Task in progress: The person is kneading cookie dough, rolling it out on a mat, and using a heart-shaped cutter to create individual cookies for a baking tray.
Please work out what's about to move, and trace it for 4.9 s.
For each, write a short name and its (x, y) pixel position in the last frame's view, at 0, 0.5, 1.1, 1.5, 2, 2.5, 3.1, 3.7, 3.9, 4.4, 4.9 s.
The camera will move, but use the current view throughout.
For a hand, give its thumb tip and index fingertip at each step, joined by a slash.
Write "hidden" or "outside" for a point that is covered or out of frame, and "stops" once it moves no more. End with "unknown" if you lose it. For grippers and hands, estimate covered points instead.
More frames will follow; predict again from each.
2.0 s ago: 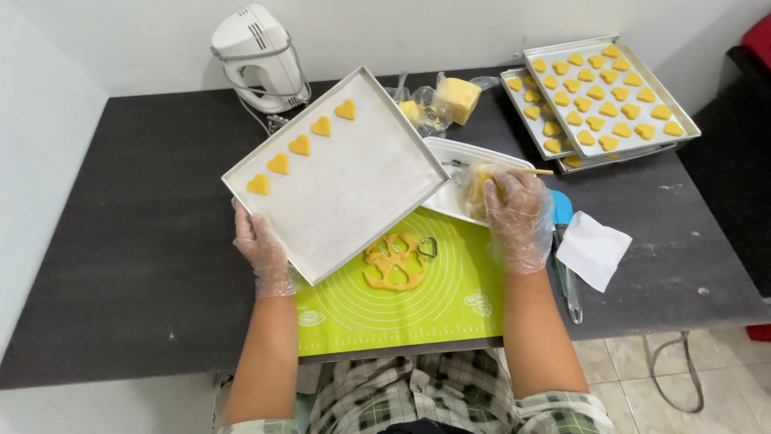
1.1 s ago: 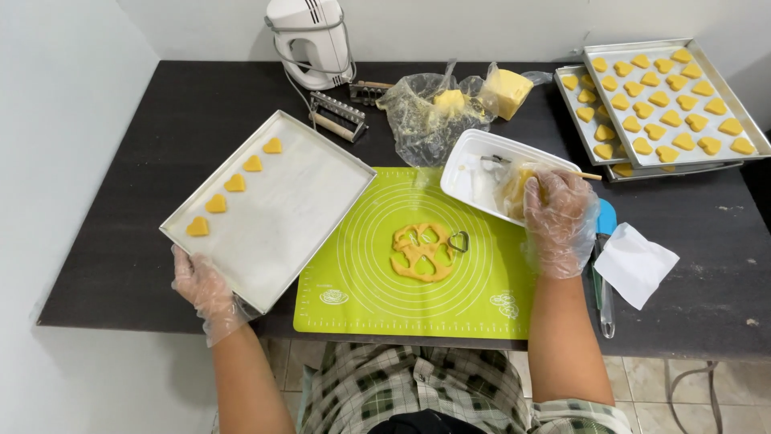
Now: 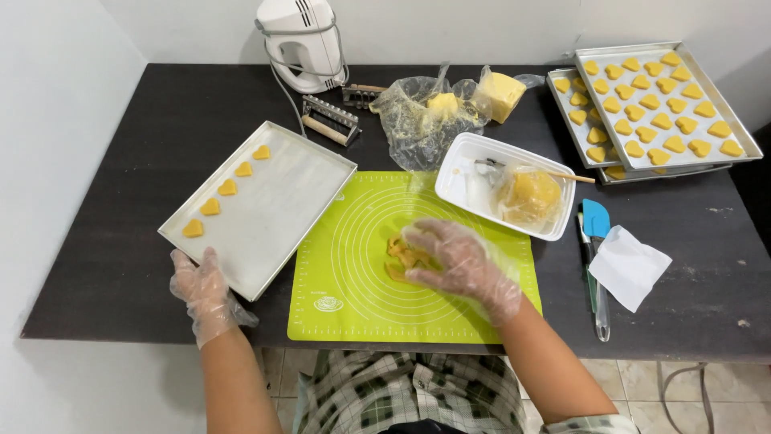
small piece of yellow cookie dough: (407, 257) (415, 256) (427, 264) (445, 232) (466, 207) (481, 226) (470, 197) (441, 203) (429, 205) (419, 225) (412, 237)
left hand: (207, 250)/(194, 249) (225, 230)/(164, 223) (397, 210)/(402, 194) (388, 212)/(390, 196) (388, 210)/(390, 195) (387, 211)/(389, 197) (389, 210)/(389, 195) (398, 201)/(399, 188) (413, 187)/(431, 182) (429, 214)/(426, 206) (445, 240)/(437, 218)
right hand: (408, 273)/(403, 234) (397, 266)/(396, 252) (428, 290)/(412, 246) (430, 236)/(424, 217) (449, 201)/(455, 198) (497, 176)/(479, 222) (497, 174)/(460, 171) (509, 180)/(483, 224) (516, 192)/(466, 208) (516, 225)/(477, 158) (507, 197)/(485, 157)

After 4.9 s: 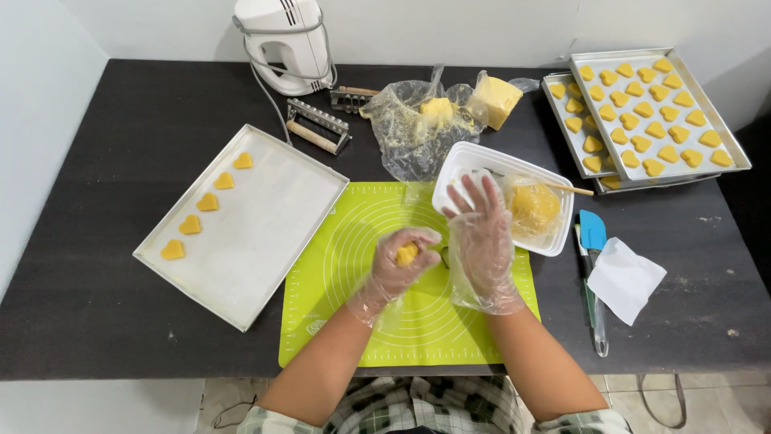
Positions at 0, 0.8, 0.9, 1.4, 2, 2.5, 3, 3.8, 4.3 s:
small piece of yellow cookie dough: (407, 253) (451, 301) (455, 308) (424, 261) (423, 239) (397, 256) (407, 261) (430, 271) (402, 262)
left hand: (445, 261)/(436, 237) (477, 314)/(482, 308) (474, 319)/(482, 310) (368, 217)/(438, 214) (353, 228)/(419, 191) (389, 218)/(401, 251) (363, 232)/(422, 198) (394, 255)/(407, 187) (318, 199)/(359, 160)
right hand: (512, 219)/(487, 175) (541, 222)/(497, 171) (548, 218)/(492, 167) (405, 276)/(398, 231) (456, 258)/(437, 225) (538, 252)/(511, 192) (409, 315)/(381, 242) (441, 311)/(435, 232) (398, 256)/(382, 229)

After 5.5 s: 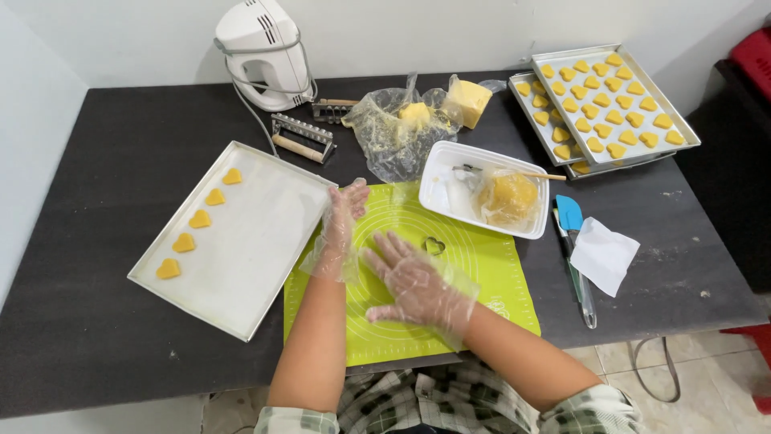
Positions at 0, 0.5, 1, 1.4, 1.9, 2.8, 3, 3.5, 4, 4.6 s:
small piece of yellow cookie dough: hidden hidden hidden hidden (433, 268) hidden hidden (409, 271) (404, 280) (401, 279)
right hand: (361, 320)/(367, 252) (357, 323)/(368, 255) (362, 331)/(368, 258) (395, 306)/(394, 242) (416, 305)/(421, 239) (397, 342)/(403, 276) (379, 300)/(390, 241) (403, 282)/(404, 251) (421, 283)/(406, 255) (391, 352)/(388, 274)

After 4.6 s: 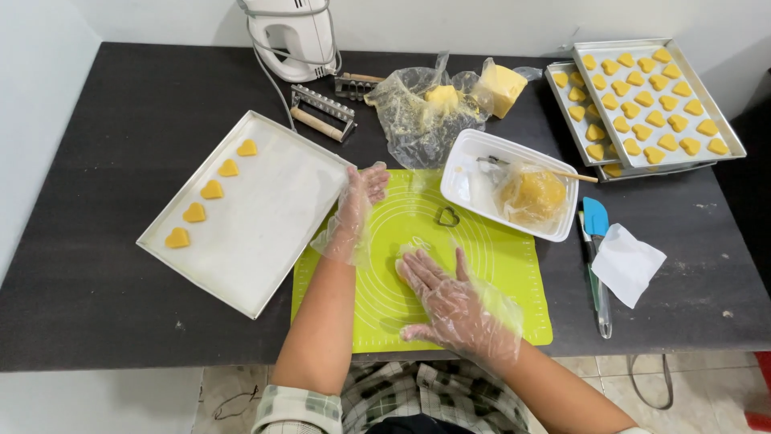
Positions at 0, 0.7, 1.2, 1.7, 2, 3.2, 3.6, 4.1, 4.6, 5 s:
right hand: (398, 346)/(401, 265) (393, 330)/(402, 261) (408, 324)/(405, 258) (406, 311)/(407, 253) (410, 309)/(408, 254) (438, 289)/(427, 235) (400, 345)/(399, 262) (405, 337)/(391, 267) (401, 319)/(396, 256) (411, 315)/(409, 252)

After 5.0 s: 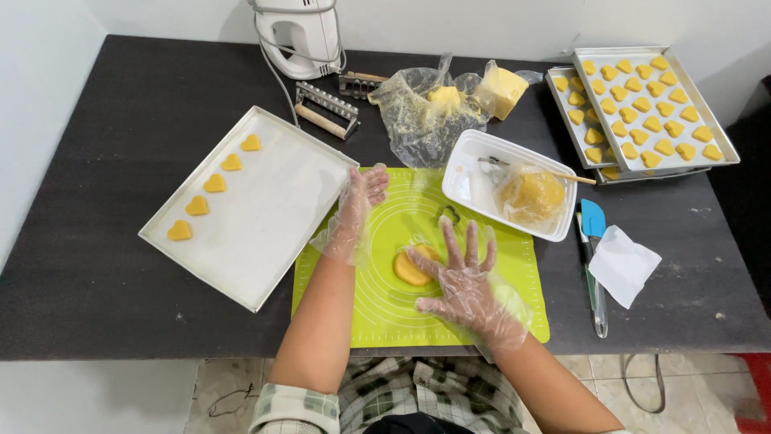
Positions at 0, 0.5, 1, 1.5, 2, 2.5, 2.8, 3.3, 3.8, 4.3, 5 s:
left hand: (345, 166)/(381, 165) (347, 167)/(382, 166) (389, 174)/(396, 179) (400, 260)/(417, 247) (411, 300)/(418, 250) (418, 314)/(426, 256) (415, 318)/(422, 260) (410, 318)/(409, 248) (409, 316)/(402, 246) (409, 314)/(399, 239) (409, 316)/(409, 243)
right hand: (413, 309)/(411, 248) (414, 295)/(417, 238) (416, 343)/(410, 260) (400, 342)/(401, 266) (413, 306)/(423, 248) (416, 315)/(423, 255) (409, 336)/(411, 272) (410, 349)/(404, 274) (404, 345)/(396, 274) (400, 315)/(402, 256) (411, 296)/(417, 245)

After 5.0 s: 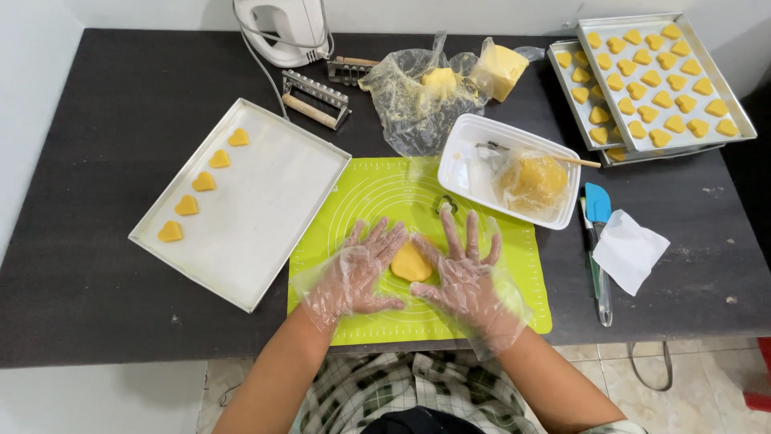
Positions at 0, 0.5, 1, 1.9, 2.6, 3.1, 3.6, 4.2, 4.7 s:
left hand: (407, 311)/(405, 235) (411, 311)/(417, 241) (412, 309)/(416, 244) (406, 308)/(399, 236) (409, 307)/(401, 233) (415, 314)/(412, 239) (412, 315)/(415, 239) (410, 311)/(412, 245) (408, 318)/(418, 251)
right hand: (408, 290)/(414, 237) (413, 283)/(424, 230) (413, 324)/(415, 254) (403, 335)/(397, 262) (398, 308)/(399, 247) (402, 301)/(409, 243) (407, 293)/(420, 234) (409, 344)/(401, 268) (412, 305)/(420, 248)

